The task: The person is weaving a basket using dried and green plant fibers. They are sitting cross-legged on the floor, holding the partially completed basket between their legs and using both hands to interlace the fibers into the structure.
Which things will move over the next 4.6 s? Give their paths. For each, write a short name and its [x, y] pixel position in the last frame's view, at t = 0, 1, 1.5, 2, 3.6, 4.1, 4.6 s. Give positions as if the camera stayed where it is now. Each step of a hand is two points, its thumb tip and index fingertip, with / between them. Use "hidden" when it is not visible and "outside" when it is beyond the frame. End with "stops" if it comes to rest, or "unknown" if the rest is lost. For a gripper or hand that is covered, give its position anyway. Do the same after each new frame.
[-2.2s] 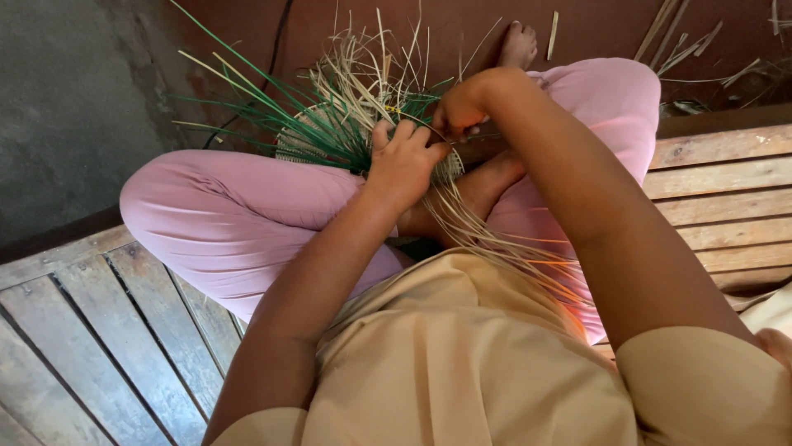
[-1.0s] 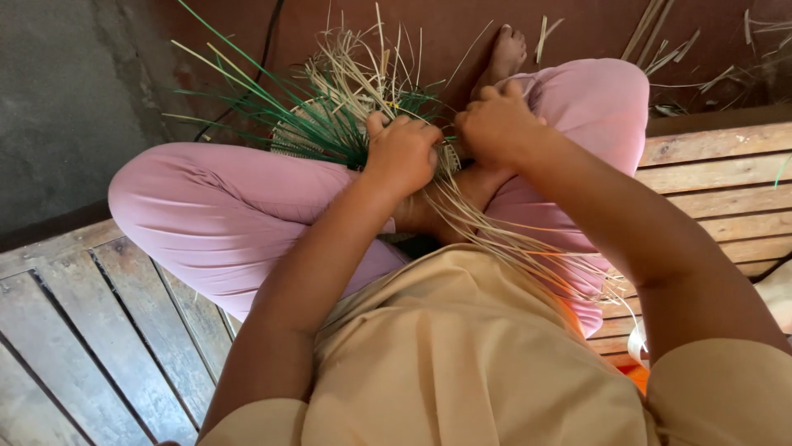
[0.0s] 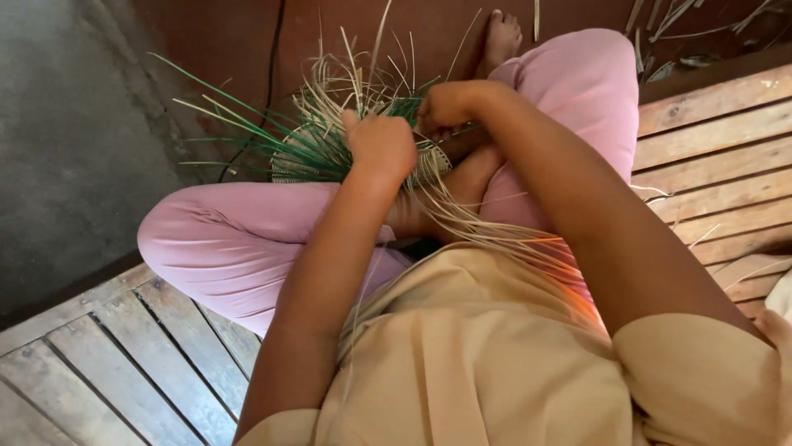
long tan weaving strand: [369, 266] [420, 225] [381, 154] [355, 247] [465, 109] [471, 86] [477, 65]
left hand: [394, 146]/[399, 160] [424, 116]/[425, 131] [427, 106]/[417, 149] [425, 148]/[413, 156] [361, 85]/[367, 83] [422, 146]/[414, 139] [427, 146]/[425, 139]
right hand: [422, 132]/[429, 137] [445, 140]/[456, 139] [441, 146]/[441, 141] [428, 147]/[439, 140] [496, 58]/[508, 33] unknown

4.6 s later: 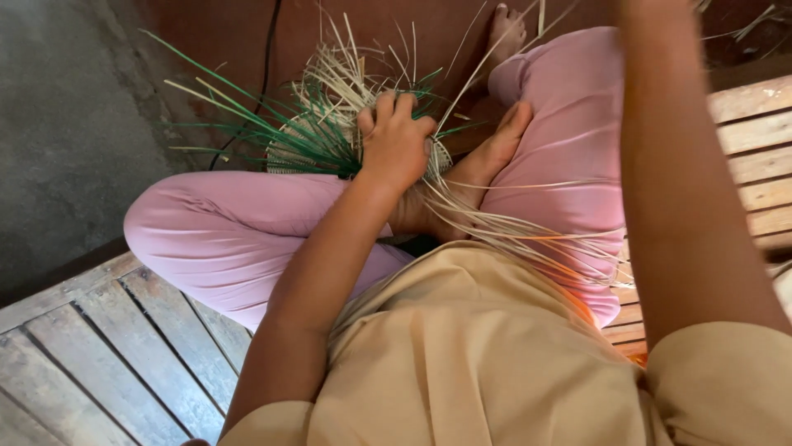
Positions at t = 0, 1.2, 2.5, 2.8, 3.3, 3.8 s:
left hand: [429, 142]/[428, 135] [422, 156]/[419, 148] [423, 145]/[412, 154] [421, 157]/[416, 152] [422, 151]/[425, 152] [412, 152]/[429, 149]
right hand: [569, 19]/[567, 27] [433, 145]/[433, 140] [425, 142]/[421, 137] [425, 145]/[436, 142] [442, 144]/[437, 144] [441, 140]/[441, 140]

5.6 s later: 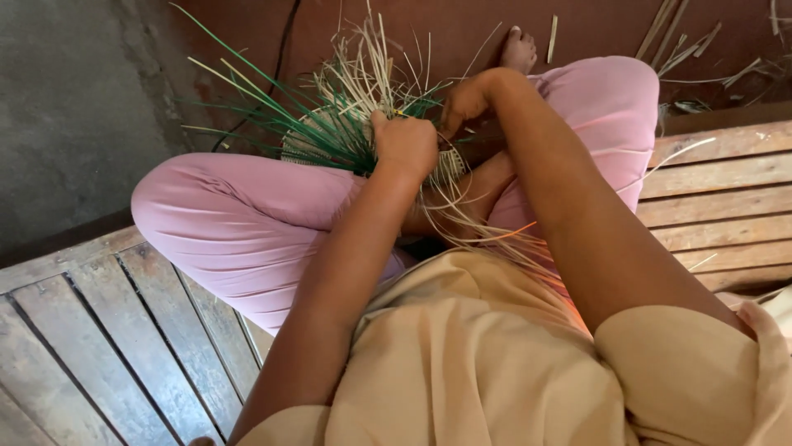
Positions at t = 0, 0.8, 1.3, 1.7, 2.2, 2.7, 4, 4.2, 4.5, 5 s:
partly woven basket with green and tan fibers: [364, 139] [370, 137] [371, 136] [370, 135] [367, 133] [366, 138] [348, 132] [354, 129] [353, 132] [362, 128]
long tan weaving strand: [455, 198] hidden hidden hidden [463, 139] [381, 146] [485, 101] [490, 85] [452, 102] [315, 172]
left hand: [415, 144]/[422, 163] [449, 140]/[448, 138] [433, 137]/[440, 132] [432, 132]/[440, 133] [456, 117]/[436, 156] [426, 141]/[426, 154] [413, 105]/[422, 93] [422, 119]/[427, 115] [441, 99]/[439, 148] [411, 164]/[410, 160]

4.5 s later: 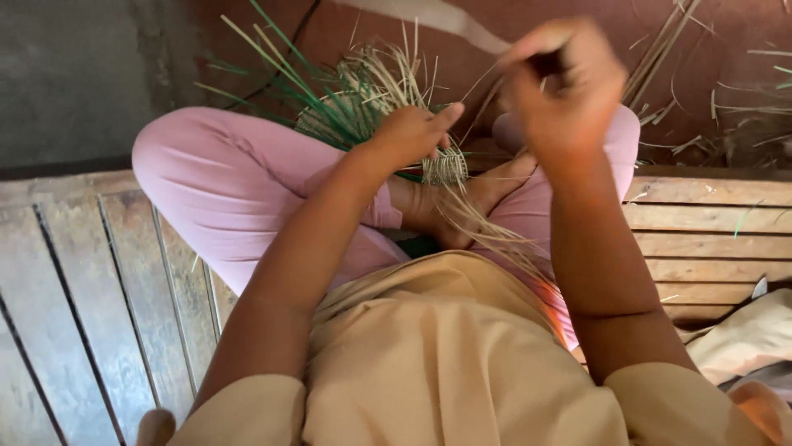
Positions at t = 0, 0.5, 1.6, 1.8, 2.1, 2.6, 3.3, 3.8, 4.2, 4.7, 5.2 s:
partly woven basket with green and tan fibers: [371, 121] [372, 124] [375, 126] [376, 123] [384, 131] [382, 118] [383, 116] [377, 121] [391, 128] [378, 123] [373, 123]
long tan weaving strand: [485, 99] [318, 158] [414, 162] [408, 162] [377, 170] hidden hidden hidden hidden hidden hidden
left hand: [461, 104]/[447, 152] [413, 166]/[412, 163] [410, 178]/[402, 171] [395, 172]/[390, 163] [314, 172]/[302, 162] [210, 161]/[211, 141] [176, 143]/[176, 142] [182, 199]/[185, 202] [364, 140]/[376, 126] [421, 150]/[425, 147] [421, 148]/[421, 157]
right hand: [518, 58]/[510, 58] [457, 115]/[458, 112] [458, 151]/[452, 146] [458, 152]/[454, 150] [461, 149]/[458, 147] [466, 145]/[465, 144] [461, 148]/[463, 139] [459, 149]/[456, 149] [438, 155]/[450, 151] [457, 117]/[467, 95] [430, 174]/[442, 171]

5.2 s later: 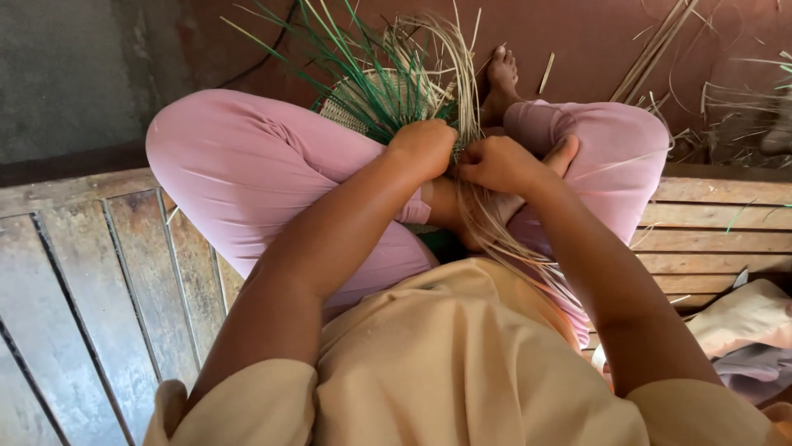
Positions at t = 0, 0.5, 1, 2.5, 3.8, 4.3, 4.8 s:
left hand: [447, 143]/[445, 151] [444, 151]/[454, 155] [453, 146]/[460, 143] [459, 148]/[460, 136] [450, 168]/[453, 152] [465, 151]/[464, 151] [455, 151]/[461, 139]
right hand: [456, 170]/[465, 167] [468, 109]/[469, 124] [468, 137]/[468, 131] [458, 165]/[467, 159] [463, 158]/[468, 150] [494, 141]/[498, 125] [472, 141]/[474, 152]

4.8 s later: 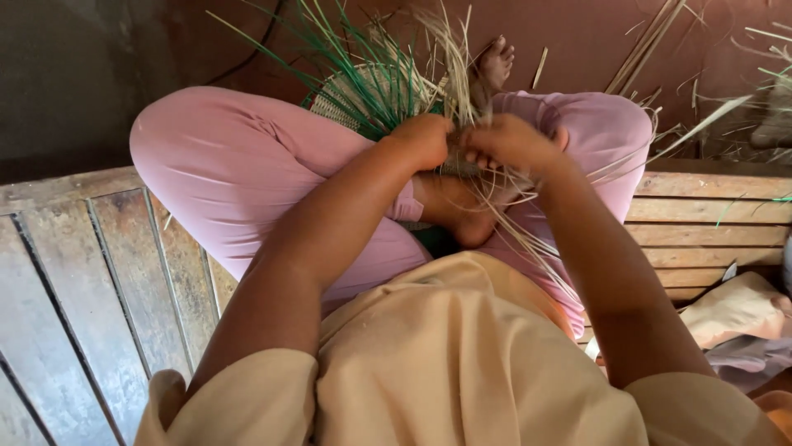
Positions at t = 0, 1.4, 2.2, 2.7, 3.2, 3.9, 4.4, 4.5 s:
left hand: [446, 150]/[453, 137] [451, 145]/[446, 146] [447, 150]/[440, 157] [456, 147]/[454, 150] [453, 148]/[457, 151] [460, 148]/[461, 151] [455, 157]/[449, 162] [454, 153]/[451, 162]
right hand: [464, 140]/[466, 151] [455, 169]/[475, 169] [457, 164]/[468, 163] [481, 111]/[493, 118] [459, 136]/[468, 132] [484, 148]/[490, 133] [477, 114]/[477, 123] [491, 78]/[488, 90]

